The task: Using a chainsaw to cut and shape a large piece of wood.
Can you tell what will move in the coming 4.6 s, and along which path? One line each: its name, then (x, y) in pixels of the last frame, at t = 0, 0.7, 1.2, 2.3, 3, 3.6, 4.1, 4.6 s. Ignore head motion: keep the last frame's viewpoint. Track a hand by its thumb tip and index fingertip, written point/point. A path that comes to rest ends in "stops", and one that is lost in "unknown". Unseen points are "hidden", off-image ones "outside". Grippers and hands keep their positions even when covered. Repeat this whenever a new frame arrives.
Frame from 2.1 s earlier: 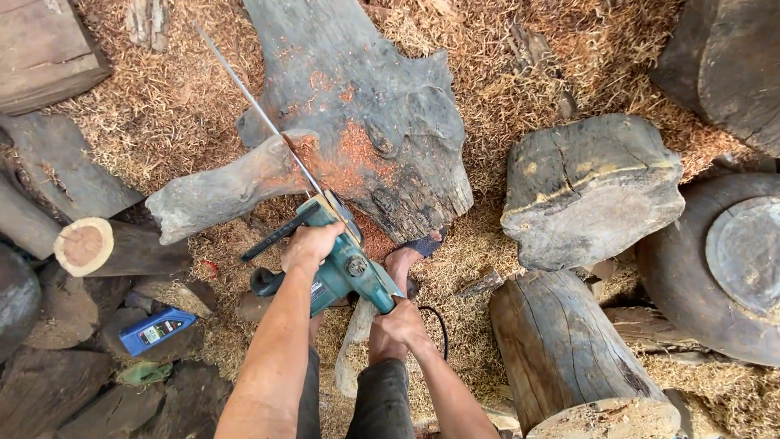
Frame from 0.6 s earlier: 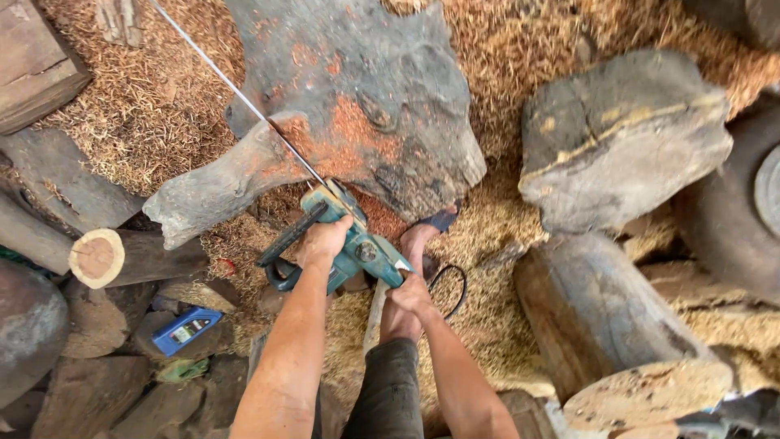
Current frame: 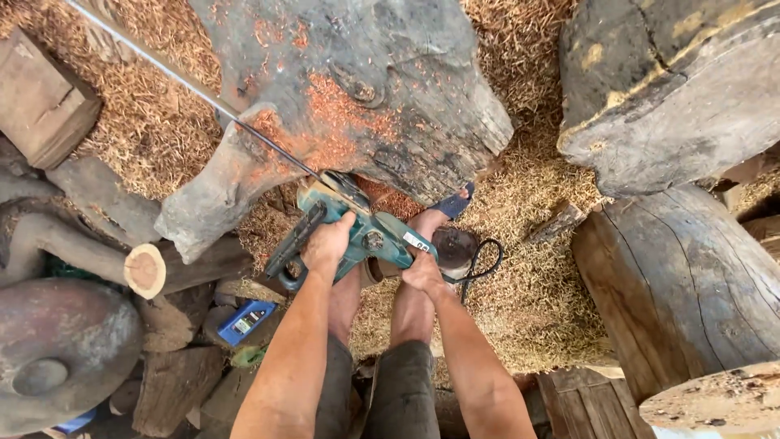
teal electric chainsaw: (344, 222) (345, 224) (341, 223) (346, 224) (340, 218) (341, 221) (350, 224) (423, 228)
left hand: (354, 214)/(333, 232) (353, 211)/(344, 236) (351, 215)/(326, 229) (351, 211)/(341, 237) (347, 212)/(316, 223) (348, 209)/(338, 235) (357, 220)/(350, 238) (460, 276)/(433, 261)
right hand: (407, 271)/(404, 249) (417, 290)/(424, 278) (409, 272)/(408, 245) (410, 283)/(415, 261) (401, 262)/(399, 244) (409, 280)/(411, 256) (419, 285)/(422, 254) (497, 302)/(506, 274)

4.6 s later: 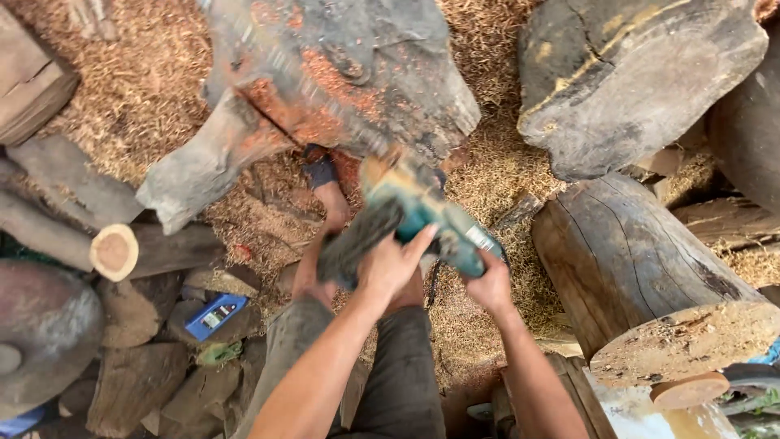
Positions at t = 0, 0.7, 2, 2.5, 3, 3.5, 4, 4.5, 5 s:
teal electric chainsaw: (400, 205) (429, 116) (408, 126) stops
gray branch piece with reddish end: (205, 165) (205, 165) (231, 165) (172, 139) (175, 301) (209, 341) (284, 285) (243, 267) outside
left hand: (434, 232)/(409, 229) (157, 205)/(154, 207) (210, 166)/(232, 180) (60, 137)/(87, 145) (184, 285)/(210, 291) (218, 297)/(251, 306) (242, 297)/(280, 308) (188, 359)/(204, 348) outside
right hand: (465, 275)/(473, 251) (455, 201)/(462, 185) (170, 192)/(169, 177) (286, 248)/(287, 250) (20, 256)/(68, 219) (2, 405)/(58, 296) (186, 322)/(222, 248) (321, 223)/(317, 221) (284, 241)/(298, 235)

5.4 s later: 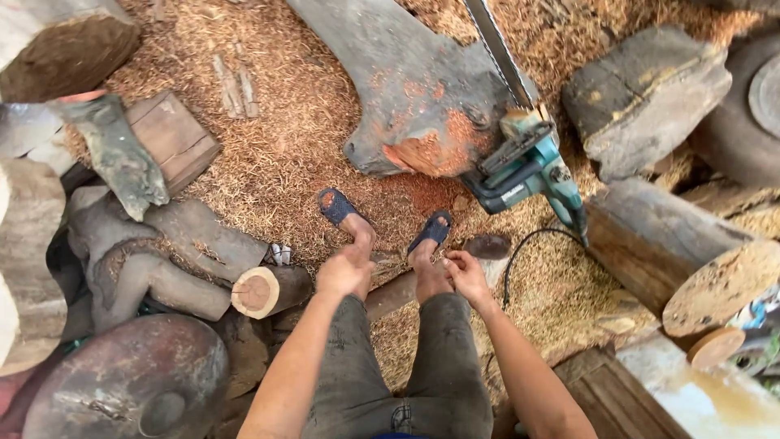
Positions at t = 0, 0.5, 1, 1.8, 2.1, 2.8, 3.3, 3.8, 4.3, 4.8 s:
teal electric chainsaw: (526, 159) (526, 159) (538, 151) (493, 200) (468, 201) (443, 189) (439, 183) (429, 199) (387, 258) (346, 239)
left hand: (375, 263)/(354, 250) (365, 259)/(341, 250) (547, 188)/(508, 168) (546, 195)/(511, 203) (503, 200)/(476, 224) (481, 191)/(451, 210) (475, 186)/(447, 205) (451, 192)/(424, 211) (398, 260)/(378, 277) (361, 244)/(346, 254)
right hand: (445, 261)/(446, 256) (539, 238)/(547, 230) (554, 205)/(571, 186) (522, 263)/(516, 248) (487, 275)/(483, 264) (456, 272)/(455, 263) (455, 266)/(454, 260) (460, 270)/(458, 262) (444, 312)/(446, 280) (408, 287)/(415, 254)

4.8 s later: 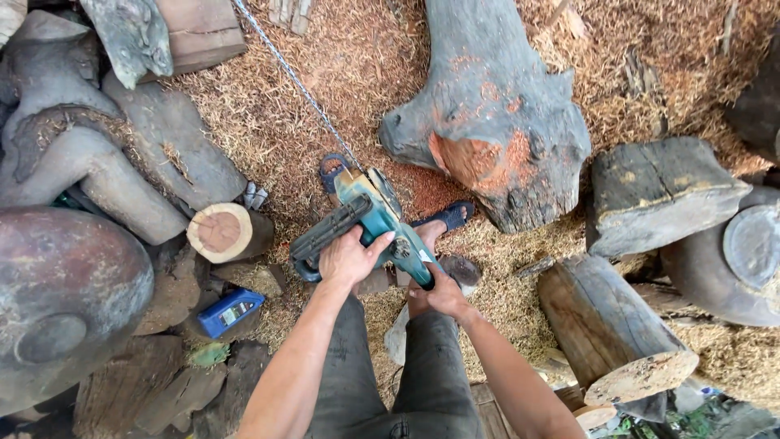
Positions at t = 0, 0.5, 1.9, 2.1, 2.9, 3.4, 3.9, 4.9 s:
teal electric chainsaw: (369, 222) (345, 175) (608, 400) (634, 413) hidden hidden (653, 408) (653, 408)
large gray forked log: (487, 104) (487, 104) (487, 104) (487, 104) (507, 103) (505, 105) (401, 133) (360, 161)
left hand: (394, 237)/(364, 238) (360, 198)/(331, 202) (643, 413)/(664, 400) (557, 276)/(557, 254) (497, 135)/(481, 133) (459, 137)/(459, 141) (305, 137)/(295, 133) (304, 280)/(318, 277)
right hand: (409, 294)/(423, 263) (429, 266)/(427, 249) (549, 415)/(553, 418) (600, 432)/outside (588, 102)/(586, 108) (581, 128)/(583, 138) (450, 222)/(476, 205) (447, 216)/(458, 205)

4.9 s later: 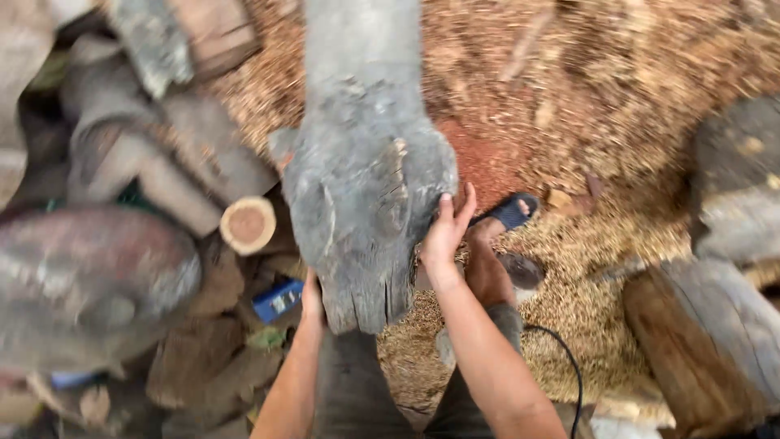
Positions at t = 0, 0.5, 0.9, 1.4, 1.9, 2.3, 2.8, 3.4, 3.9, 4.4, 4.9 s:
large gray forked log: (363, 140) (360, 145) (388, 133) (372, 127) (392, 124) (398, 129) (365, 140) (375, 144) (479, 100) (527, 81) (517, 99)
left hand: (310, 266)/(331, 264) (306, 267)/(323, 260) (368, 254)/(355, 251) (352, 251)/(346, 245) (362, 250)/(352, 247) (362, 248)/(350, 248) (312, 255)/(329, 252) (320, 257)/(336, 245) (430, 257)/(419, 243) (417, 244)/(407, 247) (468, 206)/(497, 204)
right hand: (448, 195)/(469, 182) (437, 202)/(433, 190) (488, 226)/(470, 234) (476, 229)/(470, 224) (486, 225)/(478, 226) (482, 224)/(477, 227) (423, 238)/(422, 231) (434, 238)/(430, 232) (567, 215)/(547, 224) (621, 176)/(600, 181) (625, 184)/(609, 190)

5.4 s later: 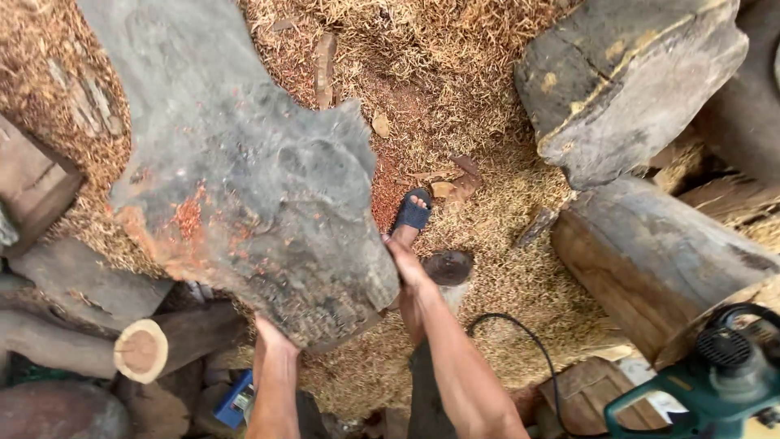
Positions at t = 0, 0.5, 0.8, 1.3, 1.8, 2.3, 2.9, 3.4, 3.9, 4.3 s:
teal electric chainsaw: (725, 384) (725, 384) (725, 384) (725, 384) (725, 384) (765, 375) (566, 306) (485, 316) (472, 306) (470, 299)
large gray forked log: (238, 152) (270, 165) (269, 164) (277, 163) stops
left hand: (255, 302)/(282, 291) (265, 303)/(271, 305) (260, 297)/(234, 307) (489, 342)/(466, 301) (647, 354)/(622, 300) outside (610, 346)/(530, 335) (491, 307)/(451, 321) (492, 295)/(457, 311) (490, 287)/(456, 301)
right hand: (388, 236)/(383, 242) (398, 240)/(397, 235) (390, 253)/(398, 240) (454, 285)/(430, 288) outside (629, 416)/(630, 410) (559, 391)/(571, 359) (526, 400)/(537, 368) (523, 386)/(531, 359) (530, 379)/(529, 353)

